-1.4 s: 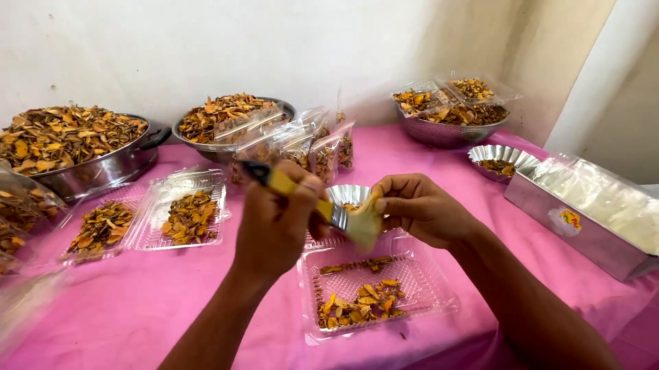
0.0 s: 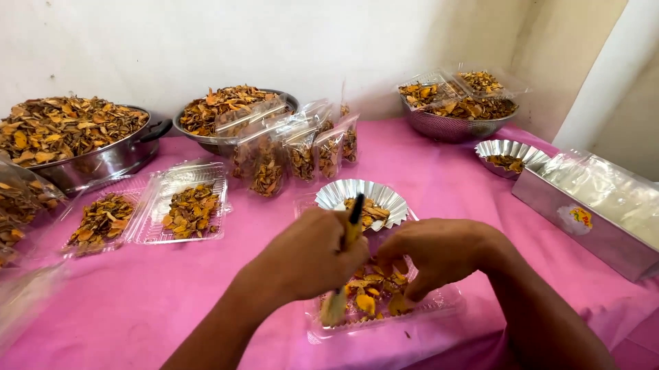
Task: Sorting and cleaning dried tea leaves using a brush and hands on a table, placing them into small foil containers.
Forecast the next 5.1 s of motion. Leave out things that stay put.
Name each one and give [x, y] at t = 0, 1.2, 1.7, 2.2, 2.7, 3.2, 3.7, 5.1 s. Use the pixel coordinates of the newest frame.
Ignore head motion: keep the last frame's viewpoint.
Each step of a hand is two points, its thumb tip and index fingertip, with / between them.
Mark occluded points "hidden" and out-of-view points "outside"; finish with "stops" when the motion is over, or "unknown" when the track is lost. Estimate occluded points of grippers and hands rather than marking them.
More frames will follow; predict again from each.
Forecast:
paintbrush with yellow and black handle: [347, 252] [324, 221] [333, 231] [328, 228] [335, 234] [328, 222] [342, 228] [348, 232]
round dried orange slice: hidden [375, 261] [384, 204] [380, 200] [376, 193] [374, 195] [371, 198] hidden
left hand: [372, 240]/[346, 262] [336, 206]/[324, 229] [349, 219]/[346, 228] [341, 213]/[333, 222] [348, 218]/[343, 222] [346, 214]/[342, 212] [358, 217]/[349, 218] [367, 227]/[362, 227]
right hand: [411, 298]/[395, 278] [377, 258]/[370, 262] [384, 197]/[378, 202] [385, 196]/[386, 200] [380, 189]/[371, 185] [377, 191]/[373, 194] [377, 187]/[374, 195] [393, 263]/[388, 264]

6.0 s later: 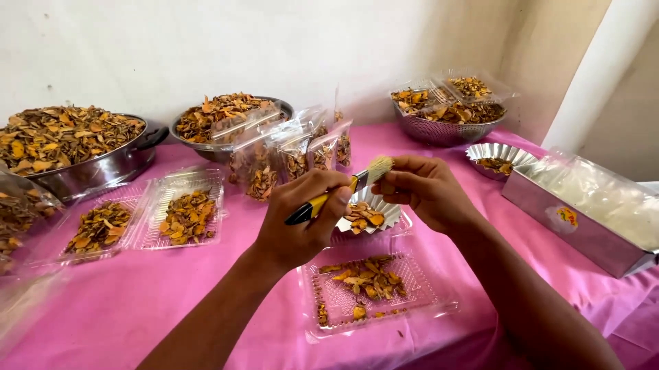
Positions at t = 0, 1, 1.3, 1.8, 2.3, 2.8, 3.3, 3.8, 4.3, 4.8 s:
paintbrush with yellow and black handle: [338, 192] [334, 191] [336, 194] [334, 190] [321, 191] [315, 187] [316, 194] [321, 199] [334, 209] [340, 206]
dried orange-brown slice: hidden hidden hidden hidden hidden hidden hidden [369, 268] [379, 182] [377, 177]
left hand: [345, 191]/[355, 188] [341, 187]/[347, 192] [345, 191]/[350, 202] [344, 189]/[348, 200] [317, 174]/[328, 191] [321, 172]/[329, 193] [321, 176]/[325, 195] [326, 181]/[330, 201] [340, 194]/[345, 208] [343, 191]/[344, 207]
right hand: [387, 179]/[382, 170] [383, 178]/[380, 160] [382, 183]/[380, 164] [382, 185]/[380, 167] [390, 185]/[386, 171] [382, 183]/[380, 168] [357, 281]/[356, 277] [362, 263]/[358, 259] [387, 182]/[387, 182] [384, 179]/[384, 179]

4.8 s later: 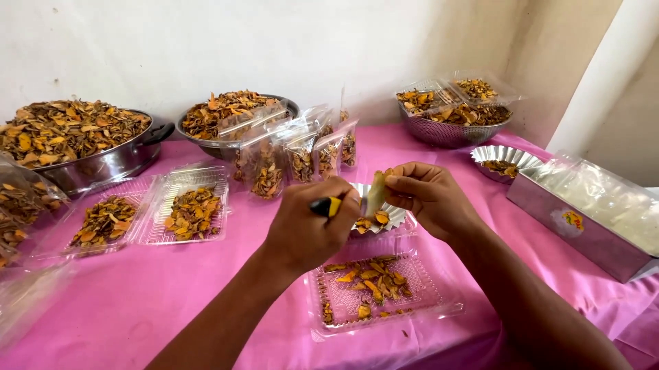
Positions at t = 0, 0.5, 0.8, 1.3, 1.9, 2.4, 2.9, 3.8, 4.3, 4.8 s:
paintbrush with yellow and black handle: [348, 205] [340, 203] [330, 192] [322, 179] [317, 181] [324, 186] [328, 190] [322, 191] [344, 201] [334, 200]
dried orange-brown slice: [383, 177] [385, 181] [396, 187] [390, 178] hidden hidden hidden hidden hidden hidden
small dried brown slice: hidden hidden hidden hidden hidden hidden [388, 255] [386, 222] [395, 180] [388, 192]
left hand: [351, 189]/[352, 206] [342, 183]/[341, 208] [323, 172]/[336, 189] [317, 160]/[332, 173] [324, 168]/[332, 183] [334, 174]/[340, 191] [336, 178]/[342, 194] [327, 176]/[332, 191] [358, 196]/[362, 200] [339, 182]/[346, 203]
right hand: [391, 179]/[390, 178] [392, 183]/[392, 181] [399, 191]/[398, 188] [395, 179]/[394, 177] [392, 259]/[384, 262] [393, 253]/[393, 260] [394, 254]/[395, 255] [393, 222]/[386, 221] [393, 187]/[394, 188] [393, 190]/[392, 190]

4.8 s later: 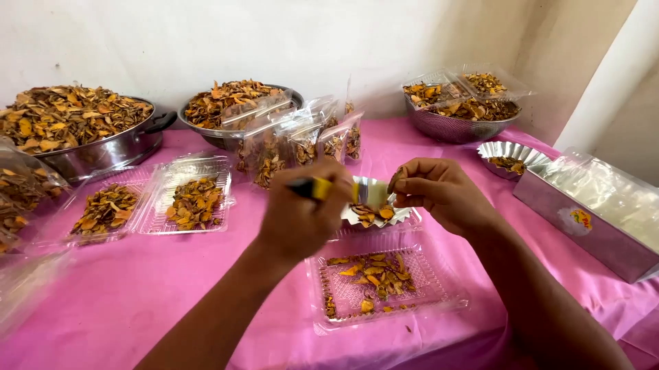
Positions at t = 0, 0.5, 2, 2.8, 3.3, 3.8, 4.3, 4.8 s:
paintbrush with yellow and black handle: [339, 191] [344, 190] [333, 187] [327, 185] [336, 187] [319, 176] [331, 185] [324, 185]
thin dried orange slice: hidden hidden [399, 193] [403, 184] [401, 178] hidden hidden hidden
dried orange-brown slice: hidden hidden hidden hidden hidden hidden [373, 275] [382, 210]
left hand: [345, 173]/[351, 194] [349, 176]/[355, 195] [341, 174]/[351, 190] [328, 167]/[336, 188] [336, 172]/[344, 192] [327, 162]/[332, 183] [337, 168]/[339, 189] [331, 167]/[334, 186]
right hand: [398, 183]/[397, 183] [397, 185]/[396, 183] [404, 190]/[401, 186] [407, 184]/[405, 185] [404, 179]/[402, 178] [398, 244]/[385, 240] [379, 272]/[380, 273] [388, 217]/[385, 218]

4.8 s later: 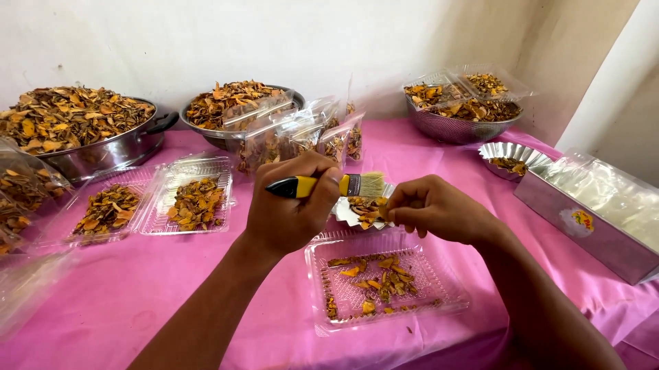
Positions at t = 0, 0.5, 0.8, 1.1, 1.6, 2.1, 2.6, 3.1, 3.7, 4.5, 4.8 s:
paintbrush with yellow and black handle: [327, 186] [343, 190] [325, 175] [323, 173] [318, 173] [349, 195] [314, 170] [322, 178] [340, 203] [319, 170] [310, 164]
dried orange-brown slice: [384, 212] [386, 191] [398, 185] [399, 185] [389, 178] [393, 173] hidden hidden hidden hidden hidden
small dried orange slice: hidden hidden hidden hidden hidden hidden hidden hidden [385, 201] [396, 181] hidden
left hand: [335, 168]/[337, 187] [357, 182]/[358, 196] [325, 162]/[340, 176] [324, 165]/[337, 181] [326, 158]/[332, 177] [351, 175]/[353, 192] [314, 155]/[324, 172] [328, 161]/[333, 186] [352, 193]/[356, 202] [320, 157]/[334, 174] [318, 147]/[328, 163]
right hand: [391, 218]/[387, 220] [390, 189]/[389, 190] [396, 192]/[394, 193] [396, 191]/[394, 194] [390, 178]/[389, 176] [398, 173]/[394, 176] [385, 185]/[385, 170] [391, 261]/[389, 268] [390, 198]/[389, 198] [402, 183]/[399, 181] [391, 185]/[390, 172]

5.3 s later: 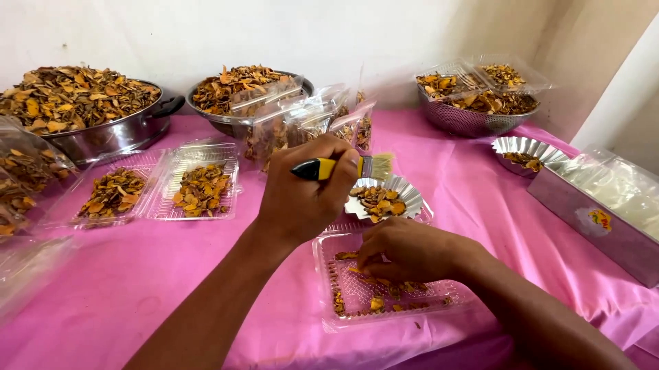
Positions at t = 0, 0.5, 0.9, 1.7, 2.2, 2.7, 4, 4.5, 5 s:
paintbrush with yellow and black handle: [344, 168] [335, 176] [352, 176] [326, 157] [350, 181] [343, 182] [314, 154] [335, 168] [367, 202]
elongated dried orange slice: [358, 269] [391, 186] [411, 164] hidden hidden hidden hidden hidden hidden
narrow dried brown slice: hidden hidden hidden hidden [374, 280] [390, 229] hidden hidden hidden
small dried brown slice: hidden hidden hidden hidden hidden hidden hidden [399, 283] [409, 196]
left hand: [352, 151]/[354, 170] [345, 152]/[350, 169] [363, 165]/[362, 184] [334, 139]/[341, 165] [358, 164]/[357, 180] [353, 164]/[352, 181] [317, 139]/[327, 156] [339, 149]/[343, 174] [380, 191]/[380, 201]
right hand: [363, 269]/[366, 276] [398, 187]/[392, 189] [409, 169]/[404, 170] [409, 173]/[407, 164] [380, 280]/[384, 278] [390, 219]/[389, 223] [395, 190]/[398, 181] [404, 277]/[400, 280] [395, 212]/[403, 222]

